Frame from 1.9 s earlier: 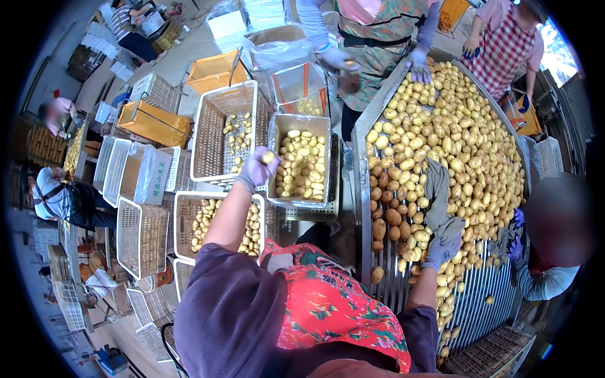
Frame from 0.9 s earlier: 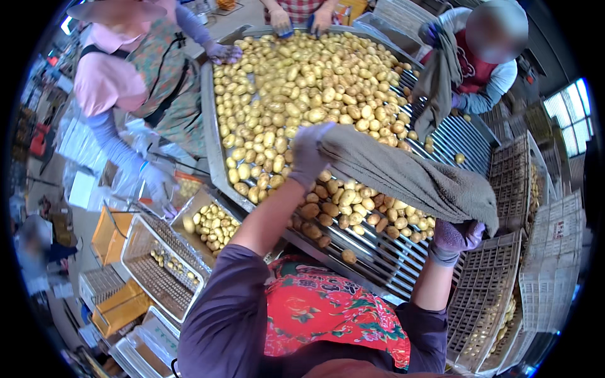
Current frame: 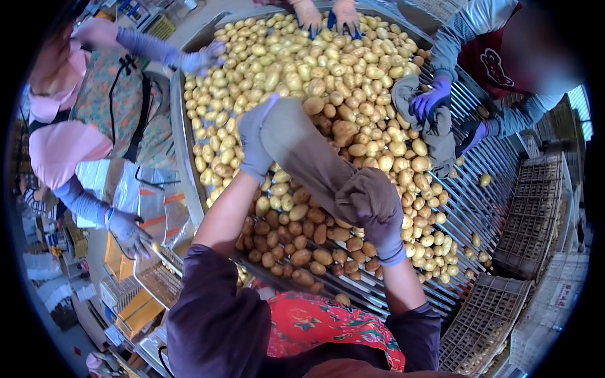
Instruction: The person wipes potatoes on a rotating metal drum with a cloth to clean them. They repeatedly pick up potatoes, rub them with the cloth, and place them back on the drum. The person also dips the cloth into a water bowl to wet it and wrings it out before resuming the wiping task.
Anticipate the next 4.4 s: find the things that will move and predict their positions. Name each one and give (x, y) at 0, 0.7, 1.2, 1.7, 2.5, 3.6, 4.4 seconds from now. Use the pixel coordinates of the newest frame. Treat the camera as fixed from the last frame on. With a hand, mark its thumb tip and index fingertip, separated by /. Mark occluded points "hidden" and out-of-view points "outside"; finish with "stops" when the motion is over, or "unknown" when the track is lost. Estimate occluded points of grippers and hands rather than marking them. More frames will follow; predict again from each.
grey-brown cloth: (321, 165) (360, 171) (332, 190) (341, 163) (372, 151) (334, 199) (293, 196)
left hand: (293, 124)/(285, 100) (328, 139)/(335, 120) (266, 132)/(259, 109) (288, 135)/(290, 111) (357, 123)/(372, 106) (327, 193)/(339, 173) (272, 192)/(271, 172)
right hand: (350, 206)/(356, 187) (383, 215)/(394, 191) (378, 245)/(378, 207) (362, 204)/(369, 169) (367, 184)/(398, 167) (347, 228)/(364, 201) (331, 228)/(338, 202)

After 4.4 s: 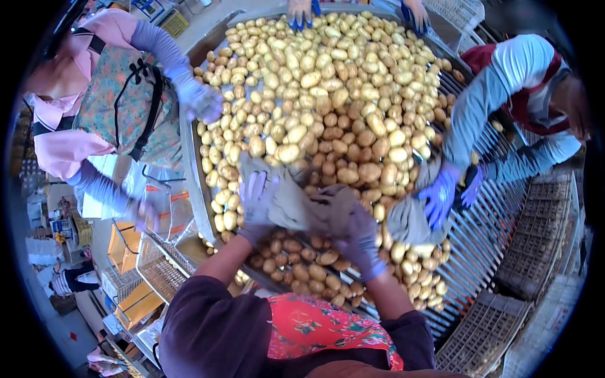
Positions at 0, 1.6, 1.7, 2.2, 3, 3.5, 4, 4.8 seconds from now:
grey-brown cloth: (301, 202) (357, 224) (356, 227) (335, 269) (346, 229) (346, 228) (350, 219) (426, 317)
pale oval potato: hidden hidden hidden hidden hidden (265, 202) (197, 288) hidden
left hand: (279, 197)/(279, 177) (341, 232)/(355, 216) (341, 225)/(358, 211) (318, 262)/(337, 253) (276, 152)/(280, 147) (252, 197)/(273, 187) (196, 286)/(200, 278) (374, 271)/(382, 254)
right hand: (336, 237)/(345, 211) (370, 266)/(377, 245) (370, 258)/(379, 238) (360, 285)/(365, 272) (357, 260)/(379, 244) (362, 255)/(376, 240) (367, 242)/(383, 227) (445, 347)/(471, 332)

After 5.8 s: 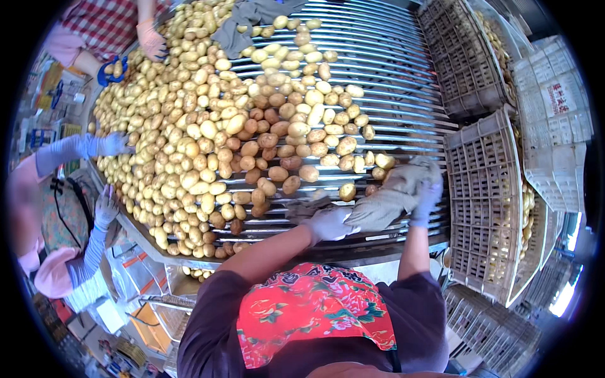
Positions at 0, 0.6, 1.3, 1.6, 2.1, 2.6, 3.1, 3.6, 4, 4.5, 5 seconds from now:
grey-brown cloth: (380, 201) (224, 194) (209, 189) (207, 159) (218, 111) (226, 159) (235, 184) (229, 185) stops
rough brown potato: hidden hidden hidden hidden hidden hidden hidden hidden (203, 95) (251, 143) (257, 132)
left hand: (356, 231)/(346, 221) (207, 223)/(199, 209) (195, 183)/(189, 158) (187, 150)/(180, 131) (198, 120)/(193, 99) (218, 177)/(215, 158) (223, 192)/(221, 172) (192, 105)/(186, 89) (210, 102)/(200, 97) (230, 113)/(224, 100) (208, 95)/(205, 83)
right hand: (423, 175)/(432, 165) (251, 164)/(246, 136) (235, 184)/(218, 174) (239, 160)/(223, 147) (240, 119)/(234, 105) (263, 171)/(247, 155) (254, 194)/(239, 173) (257, 167)/(248, 140) (259, 171)/(249, 142) (253, 128)/(241, 132) (289, 107)/(251, 112)

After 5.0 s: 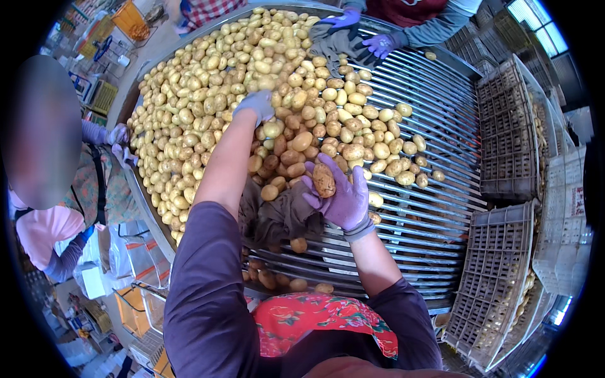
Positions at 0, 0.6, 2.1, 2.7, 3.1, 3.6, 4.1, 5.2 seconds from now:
grey-brown cloth: (279, 215) (279, 215) (279, 215) (279, 215) (280, 215) (226, 216) (213, 196) (286, 182)
rough brown potato: (323, 180) (376, 258) hidden hidden hidden hidden hidden hidden
smooth tan potato: hidden (343, 224) (140, 331) hidden hidden hidden hidden hidden
left hand: (269, 116)/(268, 101) (326, 207)/(355, 203) (147, 331)/(149, 325) (271, 275)/(261, 255) (279, 242)/(256, 218) (199, 233)/(180, 213) (214, 215)/(197, 193) (265, 198)/(266, 176)
right hand: (361, 166)/(321, 156) (387, 254)/(371, 237) (318, 301)/(304, 285) (323, 232)/(329, 196) (310, 211)/(309, 192) (283, 237)/(272, 225) (254, 223)/(249, 209) (312, 198)/(311, 169)

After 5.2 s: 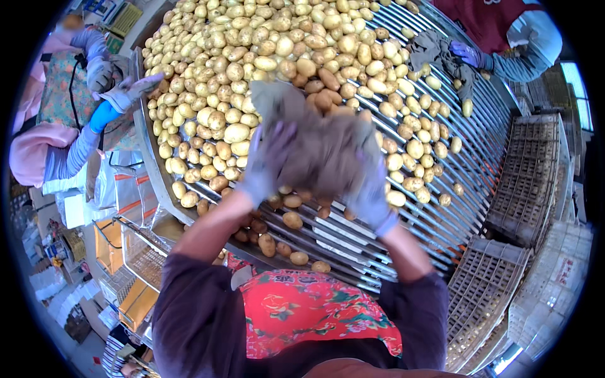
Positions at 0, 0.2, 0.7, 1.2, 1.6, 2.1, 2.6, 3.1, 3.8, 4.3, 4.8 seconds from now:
grey-brown cloth: (317, 146) (296, 147) (298, 188) (411, 224) (311, 182) (272, 169) (267, 169) (286, 221) (289, 188) (265, 167) (264, 181)
left hand: (287, 157)/(295, 133) (278, 138)/(279, 110) (280, 196)/(285, 179) (395, 247)/(381, 246) (282, 219)/(282, 220) (257, 145)/(255, 119) (250, 161)/(245, 129) (258, 252)/(265, 234) (273, 184)/(278, 162) (194, 156)/(183, 130) (228, 212)/(227, 189)
right hand: (340, 172)/(350, 141) (307, 178)/(317, 147) (313, 216)/(313, 197) (450, 202)/(455, 196) (335, 139)/(358, 129) (298, 161)/(303, 132) (289, 167)/(279, 150) (315, 255)/(315, 231) (297, 230)/(294, 209) (337, 194)/(349, 168) (311, 217)/(311, 190)

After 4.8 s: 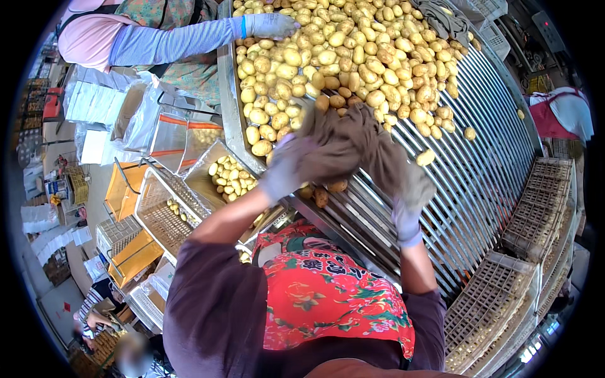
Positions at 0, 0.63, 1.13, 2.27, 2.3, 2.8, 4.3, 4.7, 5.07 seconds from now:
grey-brown cloth: (352, 146) (333, 148) (309, 106) (360, 69) (365, 69) (349, 85) (406, 137) (346, 119) (346, 123)
left hand: (307, 167)/(313, 145) (301, 139)/(304, 104) (257, 81)/(252, 62) (354, 55)/(354, 29) (355, 58)/(352, 30) (343, 73)/(346, 60) (397, 162)/(402, 157) (319, 117)/(331, 102) (308, 133)/(305, 117)
right hand: (387, 187)/(392, 163) (323, 183)/(322, 162) (336, 125)/(333, 105) (369, 99)/(377, 85) (371, 98)/(378, 85) (358, 107)/(366, 95) (426, 132)/(444, 122) (346, 115)/(343, 93) (401, 183)/(407, 166)

